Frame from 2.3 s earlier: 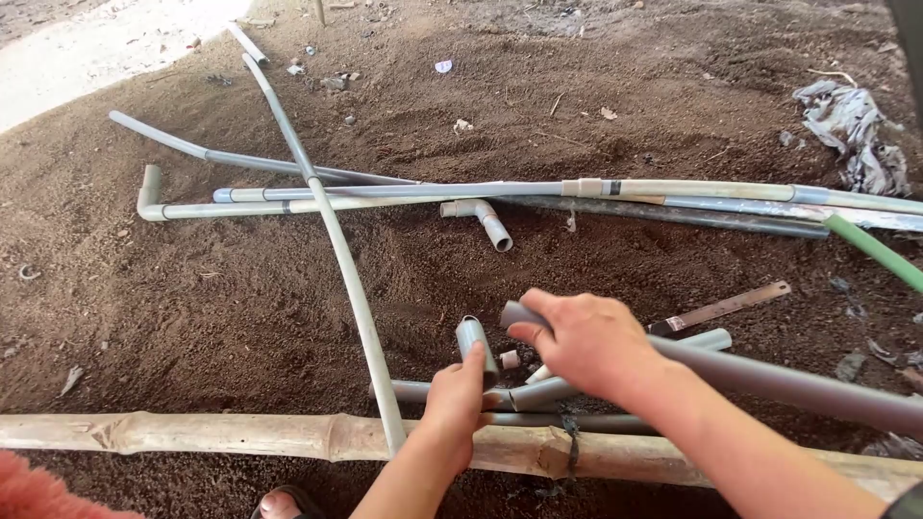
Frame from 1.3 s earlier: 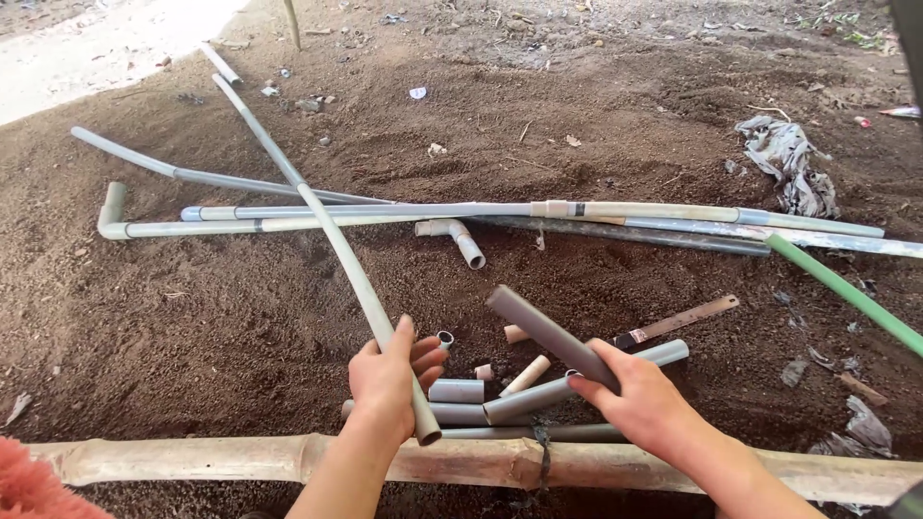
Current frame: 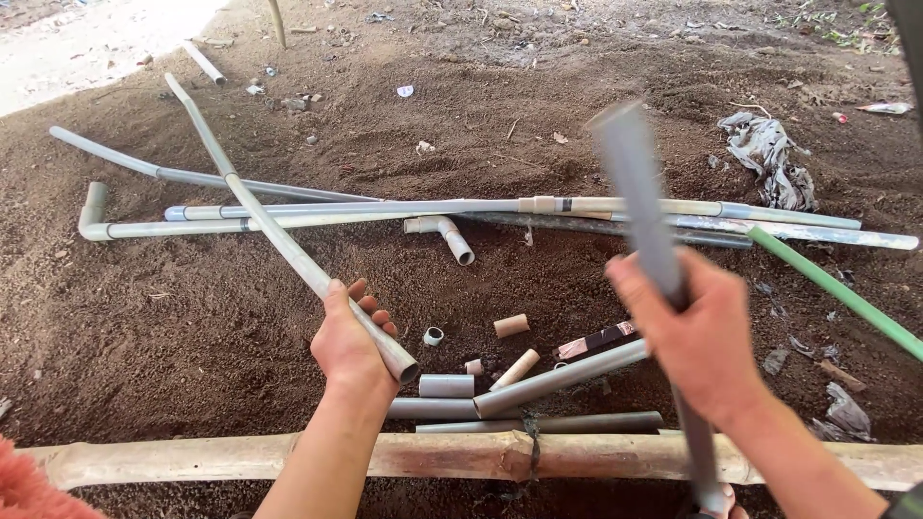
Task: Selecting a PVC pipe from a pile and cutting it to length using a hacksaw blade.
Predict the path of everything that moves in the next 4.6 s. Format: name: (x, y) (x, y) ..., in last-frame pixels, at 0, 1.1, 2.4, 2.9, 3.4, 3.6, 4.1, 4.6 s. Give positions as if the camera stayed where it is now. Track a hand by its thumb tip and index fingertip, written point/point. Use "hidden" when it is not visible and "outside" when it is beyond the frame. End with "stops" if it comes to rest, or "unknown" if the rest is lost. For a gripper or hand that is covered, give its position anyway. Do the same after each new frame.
straight blue-gray PVC pipe: (668, 296) (663, 371) (658, 308) stops
slightly curved whitish PVC pipe: (309, 268) (343, 283) (315, 316) (314, 314) (328, 296) (333, 284) (356, 272) (375, 266)
wide gray PVC pipe: (570, 375) (570, 375) (570, 375) (570, 375) (600, 369) (604, 374) (641, 449) (701, 453)
dark gray PVC pipe with a pale end: (202, 127) (223, 131) (202, 142) (194, 140) (193, 140) (191, 135) (208, 135) (223, 133)
left hand: (336, 282)/(365, 283) (403, 320)/(414, 316) (373, 367)/(378, 359) (374, 366)/(379, 358) (394, 334)/(396, 324) (400, 315)/(404, 311) (426, 306)/(426, 296) (456, 306)/(454, 297)
right hand: (611, 279)/(620, 301) (656, 390)/(641, 379) (480, 402)/(481, 403) (515, 399)/(509, 390) (521, 423)/(534, 409) (530, 426)/(531, 411) (464, 346)/(492, 366) (493, 361)/(506, 356)

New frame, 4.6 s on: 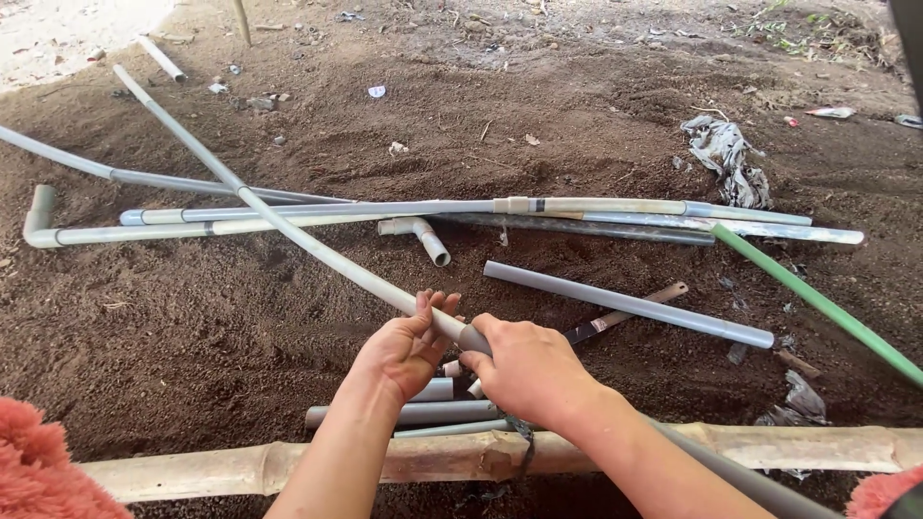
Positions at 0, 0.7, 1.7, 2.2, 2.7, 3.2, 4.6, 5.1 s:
slightly curved whitish PVC pipe: (346, 267) (344, 271) (307, 229) (223, 210) (209, 396) (140, 255) (235, 344) (248, 350)
wide gray PVC pipe: (666, 435) (632, 430) (636, 404) (631, 347) (594, 377) (547, 408) (618, 349) (628, 369)
dark gray PVC pipe with a pale end: (180, 130) (179, 134) (142, 107) outside outside outside stops
left hand: (430, 306)/(428, 297) (417, 296)/(429, 302) (403, 262)/(396, 263) (417, 252)/(398, 250) (355, 343)/(350, 369) (367, 277)/(343, 298) (376, 321)/(367, 320) (396, 335)/(386, 330)
right hand: (467, 359)/(481, 354) (456, 365)/(475, 358) (459, 324)/(447, 289) (481, 310)/(462, 267) (448, 399)/(416, 365) (437, 387)/(423, 335) (482, 360)/(471, 335) (471, 371)/(453, 339)

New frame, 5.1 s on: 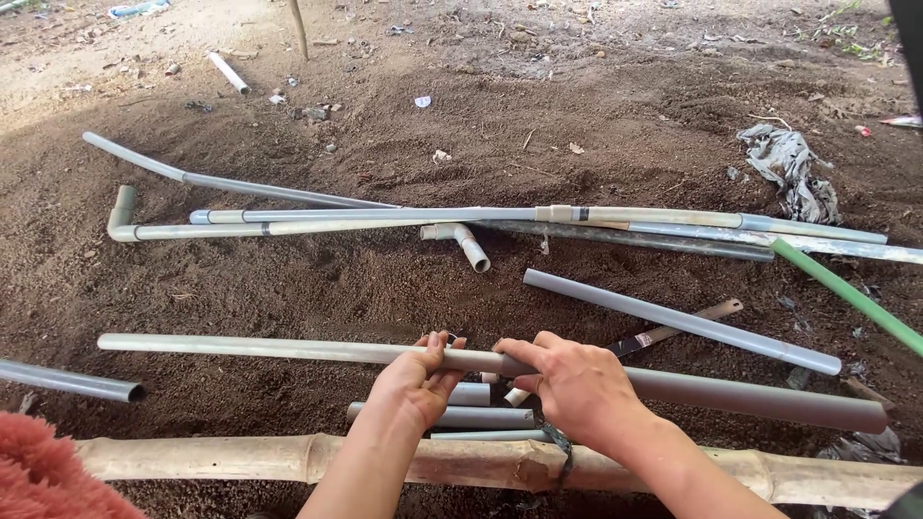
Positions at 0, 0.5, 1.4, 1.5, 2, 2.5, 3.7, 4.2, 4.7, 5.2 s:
slightly curved whitish PVC pipe: (303, 347) (306, 352) (331, 346) (339, 355) (331, 343) (348, 363) (329, 368) (325, 360) (371, 328) (382, 352)
wide gray PVC pipe: (689, 391) (689, 395) (699, 403) (702, 400) (697, 406) (702, 411) (670, 443) (631, 417) (664, 311) (668, 333)
dark gray PVC pipe with a pale end: (50, 378) (50, 378) (50, 378) (50, 378) (50, 378) (50, 378) hidden hidden (87, 338) (331, 489)
left hand: (441, 340)/(430, 335) (454, 345)/(443, 339) (471, 350)/(468, 340) (475, 343)/(472, 346) (481, 354)/(465, 348) (412, 362)/(418, 374) (126, 381)/(138, 357) (114, 441)/(117, 432) (288, 345)/(280, 353) (539, 457)/(519, 449)
right hand: (515, 381)/(498, 348) (515, 384)/(497, 350) (520, 388)/(502, 351) (521, 391)/(502, 351) (523, 387)/(504, 351) (539, 399)/(518, 373) (529, 435)/(524, 412) (520, 410)/(517, 395) (498, 329)/(504, 311) (507, 446)/(558, 463)

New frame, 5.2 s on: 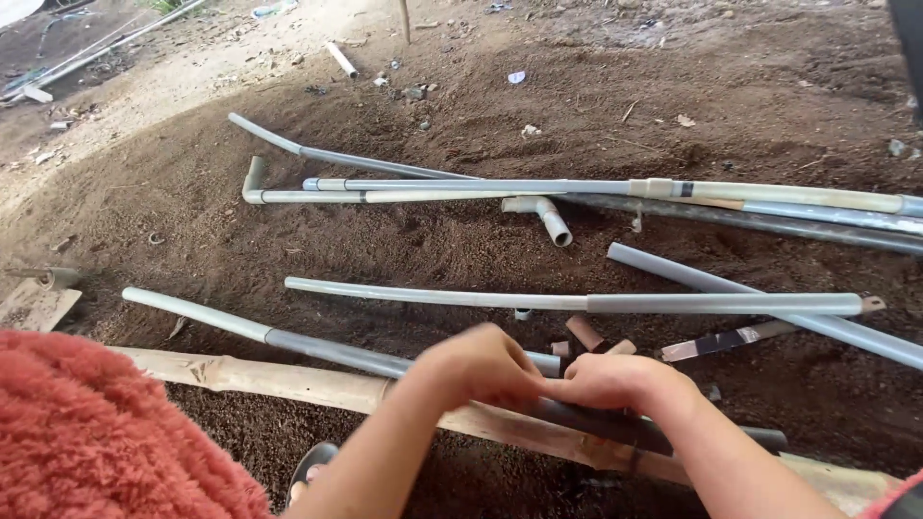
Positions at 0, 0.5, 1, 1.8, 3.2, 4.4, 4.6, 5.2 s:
straight blue-gray PVC pipe: (772, 308) (772, 308) (772, 308) (772, 308) (772, 308) (772, 308) (772, 308) (716, 270)
dark gray PVC pipe with a pale end: (368, 362) (385, 369) (409, 368) (479, 436) (405, 368) (383, 382) (381, 383) (390, 383)
bamboo pole: (570, 444) (570, 444) (570, 444) (570, 444) (556, 368) (551, 357) (547, 354) (555, 348)
left hand: (557, 401)/(540, 398) (530, 414)/(509, 387) (587, 379)/(571, 361) (578, 421)/(594, 376) (524, 388)/(496, 345) (532, 393)/(495, 348) stops
right hand: (530, 396)/(580, 422) (565, 421)/(561, 409) (623, 389)/(636, 359) (672, 390)/(640, 351) (711, 343)/(704, 376) (692, 349)/(701, 383) (749, 330)/(780, 327) (801, 317)/(794, 299)

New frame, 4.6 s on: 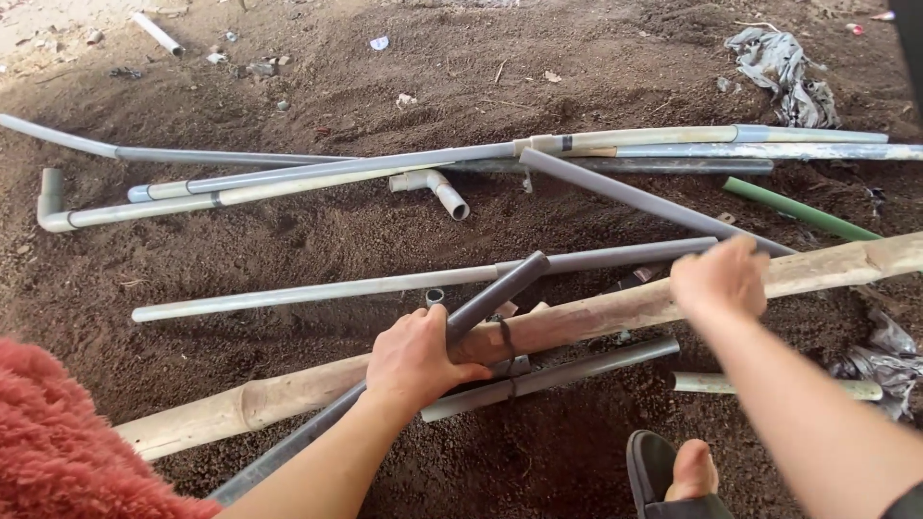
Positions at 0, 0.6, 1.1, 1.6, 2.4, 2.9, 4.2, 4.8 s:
straight blue-gray PVC pipe: (660, 208) (650, 204) (572, 155) (525, 218) stops
wide gray PVC pipe: (609, 257) (609, 257) (609, 257) (611, 262) (590, 228) stops
dark gray PVC pipe with a pale end: (296, 443) (300, 450) (322, 428) (317, 429) (312, 433) (312, 436) (338, 437) (367, 440)
hacksaw blade with taped grip: (652, 270) (652, 270) (652, 270) (652, 270) (663, 246) (571, 169) (543, 317) (554, 324)
left hand: (493, 377)/(443, 337) (497, 379)/(448, 340) (501, 378)/(454, 339) (502, 376)/(454, 338) (501, 375)/(453, 336) (502, 362)/(465, 322) (500, 330)/(496, 326) (515, 371)/(503, 321)
right hand: (699, 265)/(727, 257) (735, 239)/(726, 222) (652, 154)/(648, 126) (680, 243)/(695, 255) (623, 265)/(610, 249) (596, 188)/(602, 179) (687, 465)/(592, 348) (659, 457)/(599, 364)

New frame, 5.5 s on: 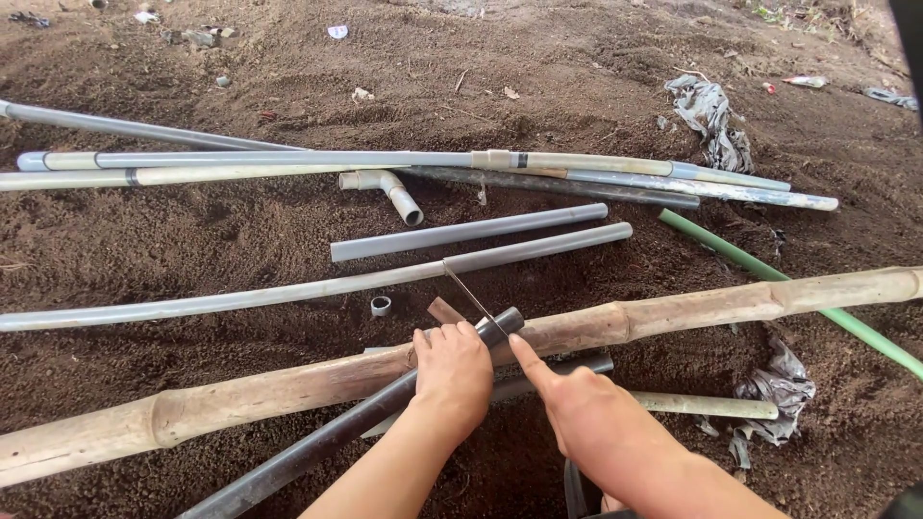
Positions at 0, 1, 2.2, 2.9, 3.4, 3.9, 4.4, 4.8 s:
dark gray PVC pipe with a pale end: (310, 450) (317, 446) (219, 474) (215, 471) (196, 484) (205, 484) (191, 486) (193, 488)
hacksaw blade with taped grip: (480, 307) (484, 309) (427, 347) (398, 313) (386, 298) stops
left hand: (467, 377)/(461, 338) (463, 368)/(465, 343) (382, 381)/(386, 361) (381, 378)/(387, 352) (385, 379)/(388, 351) (391, 391)/(388, 349) stops
right hand: (584, 412)/(517, 343) (562, 402)/(523, 345) (539, 465)/(469, 378) (500, 417)/(431, 344) (480, 395)/(424, 333) (467, 392)/(425, 335) (464, 398)/(423, 337) (463, 399)/(424, 338)

